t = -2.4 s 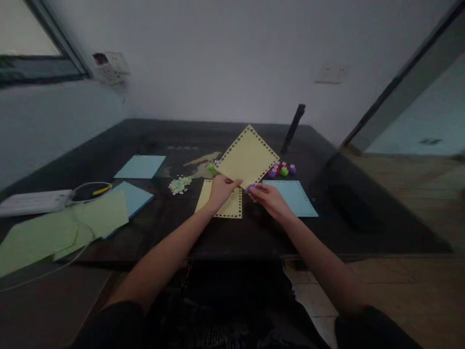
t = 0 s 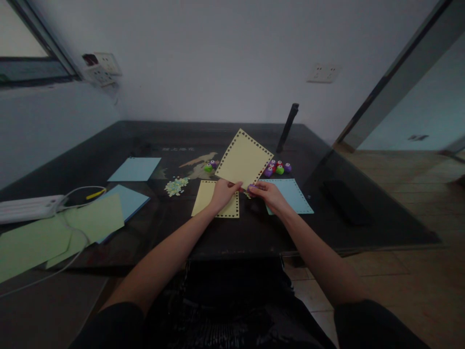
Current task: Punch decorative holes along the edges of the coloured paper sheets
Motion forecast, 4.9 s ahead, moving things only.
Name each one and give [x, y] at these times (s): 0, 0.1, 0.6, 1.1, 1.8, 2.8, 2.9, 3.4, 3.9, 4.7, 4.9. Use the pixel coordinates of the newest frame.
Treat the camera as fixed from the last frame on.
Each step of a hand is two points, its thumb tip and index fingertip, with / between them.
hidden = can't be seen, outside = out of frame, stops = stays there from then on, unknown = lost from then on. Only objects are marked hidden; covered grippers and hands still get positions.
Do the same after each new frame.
small purple craft punch: [252, 188] [252, 188] [252, 187] [256, 184] [255, 184] [258, 184] [258, 184] [258, 182] [291, 146] [282, 162] [281, 162]
right hand: [249, 189]/[249, 188] [249, 189]/[249, 188] [250, 186]/[249, 185] [257, 178]/[253, 185] [252, 184]/[251, 186] [256, 179]/[256, 182] [256, 180]/[256, 181] [258, 180]/[254, 176] [289, 141]/[289, 140] [279, 161]/[279, 161] [284, 153]/[283, 155]

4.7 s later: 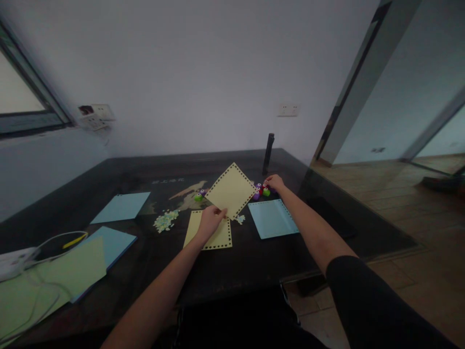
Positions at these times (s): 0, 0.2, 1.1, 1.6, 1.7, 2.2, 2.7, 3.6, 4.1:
yellow paper sheet with punched edges: [232, 191] [234, 194] [256, 197] [274, 214] [274, 215] [273, 218] [273, 219] [278, 217] [278, 217]
left hand: [227, 209]/[226, 216] [227, 211]/[228, 210] [242, 208]/[234, 192] [260, 220]/[261, 218] [259, 221]/[260, 216] [257, 222]/[260, 222] [260, 224]/[261, 219] [203, 223]/[202, 210] [203, 223]/[202, 212]
right hand: [265, 183]/[265, 183] [268, 176]/[267, 178] [273, 198]/[274, 197] [290, 212]/[290, 204] [290, 213]/[289, 205] [288, 216]/[286, 209] [288, 216]/[286, 213] [221, 217]/[220, 211] [222, 216]/[221, 209]

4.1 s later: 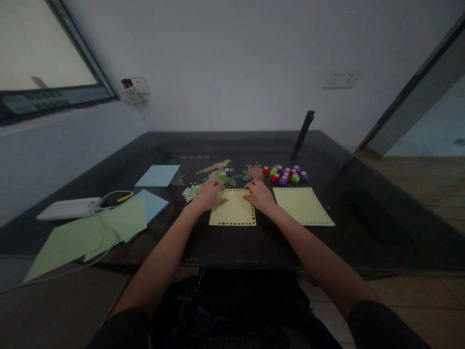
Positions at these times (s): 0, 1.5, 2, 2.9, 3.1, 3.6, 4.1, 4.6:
yellow paper sheet with punched edges: [233, 207] [243, 182] [245, 181] [270, 173] [271, 173] [271, 172] [277, 169] [279, 165]
small purple craft punch: [227, 172] [227, 172] [227, 172] [227, 172] [227, 172] [228, 171] [233, 169] [247, 182]
left hand: [226, 200]/[226, 190] [226, 184]/[226, 188] [226, 182]/[225, 187] [224, 175]/[225, 168] [230, 174]/[227, 167] [230, 175]/[227, 172] [239, 170]/[237, 167] [244, 180]/[247, 178]
right hand: [245, 196]/[245, 189] [249, 190]/[246, 182] [250, 189]/[247, 180] [271, 184]/[270, 174] [271, 184]/[270, 173] [270, 184]/[271, 172] [274, 180]/[273, 172] [277, 179]/[276, 172]

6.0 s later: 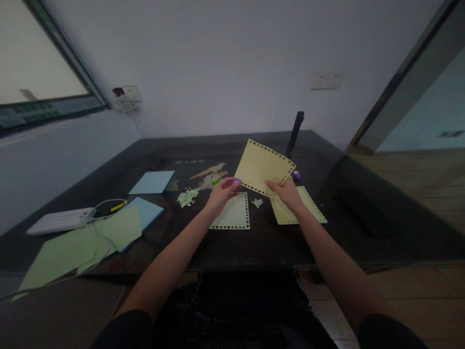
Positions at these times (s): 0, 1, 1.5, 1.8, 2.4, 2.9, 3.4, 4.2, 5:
yellow paper sheet with punched edges: [263, 168] [264, 169] [263, 169] [263, 169] [263, 169] [264, 169] [264, 168] [280, 177] [281, 178]
small purple craft punch: [236, 182] [236, 182] [236, 182] [236, 181] [236, 181] [236, 180] [236, 179] [247, 186] [249, 187]
left hand: [240, 183]/[239, 181] [239, 183]/[239, 180] [240, 183]/[239, 180] [240, 182]/[238, 180] [240, 181]/[238, 179] [240, 181]/[238, 179] [239, 181]/[238, 179] [251, 188]/[249, 185] [253, 190]/[252, 186]
right hand: [266, 182]/[265, 174] [265, 182]/[267, 169] [265, 183]/[266, 170] [265, 182]/[266, 171] [265, 182]/[265, 171] [266, 183]/[265, 172] [266, 182]/[266, 170] [281, 191]/[281, 179] [281, 193]/[282, 180]

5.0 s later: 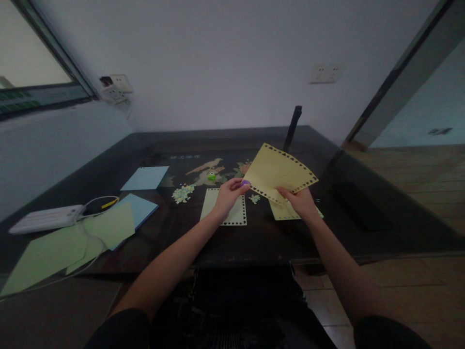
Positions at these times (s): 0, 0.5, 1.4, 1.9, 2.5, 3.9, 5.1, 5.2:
yellow paper sheet with punched edges: [278, 174] [278, 174] [280, 175] [286, 184] [288, 193] [299, 188] [326, 187] [326, 187]
small purple craft punch: [246, 183] [245, 183] [246, 183] [252, 191] [255, 196] [254, 199] [256, 174] [256, 173]
left hand: [250, 185]/[249, 182] [250, 186]/[249, 181] [250, 186]/[250, 181] [257, 192]/[258, 187] [260, 198]/[261, 194] [255, 207]/[259, 190] [258, 172]/[259, 172] [260, 171]/[260, 171]
right hand: [278, 189]/[280, 176] [278, 189]/[280, 175] [279, 189]/[280, 176] [285, 197]/[287, 185] [288, 207]/[289, 196] [295, 203]/[299, 194] [323, 202]/[327, 196] [323, 203]/[327, 197]

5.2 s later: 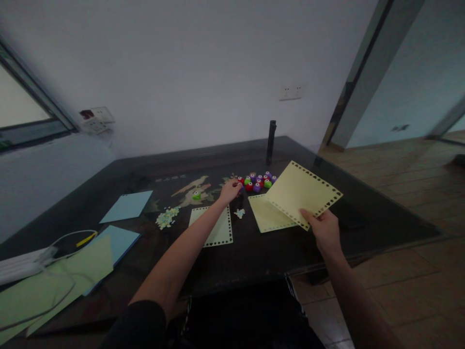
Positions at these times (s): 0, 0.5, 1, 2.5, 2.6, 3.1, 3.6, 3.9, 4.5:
yellow paper sheet with punched edges: [302, 194] [299, 195] [276, 198] [274, 211] stops
left hand: [242, 185]/[243, 185] [247, 183]/[245, 185] [250, 199]/[254, 200] [259, 220]/[262, 219] [259, 219]/[261, 218] [255, 212]/[254, 204] [256, 213]/[256, 204] [251, 209]/[251, 199] [197, 211]/[199, 205]
right hand: [301, 209]/[305, 203] [300, 210]/[303, 204] [285, 208]/[286, 200] [292, 209]/[290, 206] [292, 208]/[291, 205] [293, 207]/[292, 205] [293, 207]/[291, 207] [293, 205]/[291, 204] [214, 196]/[211, 195]

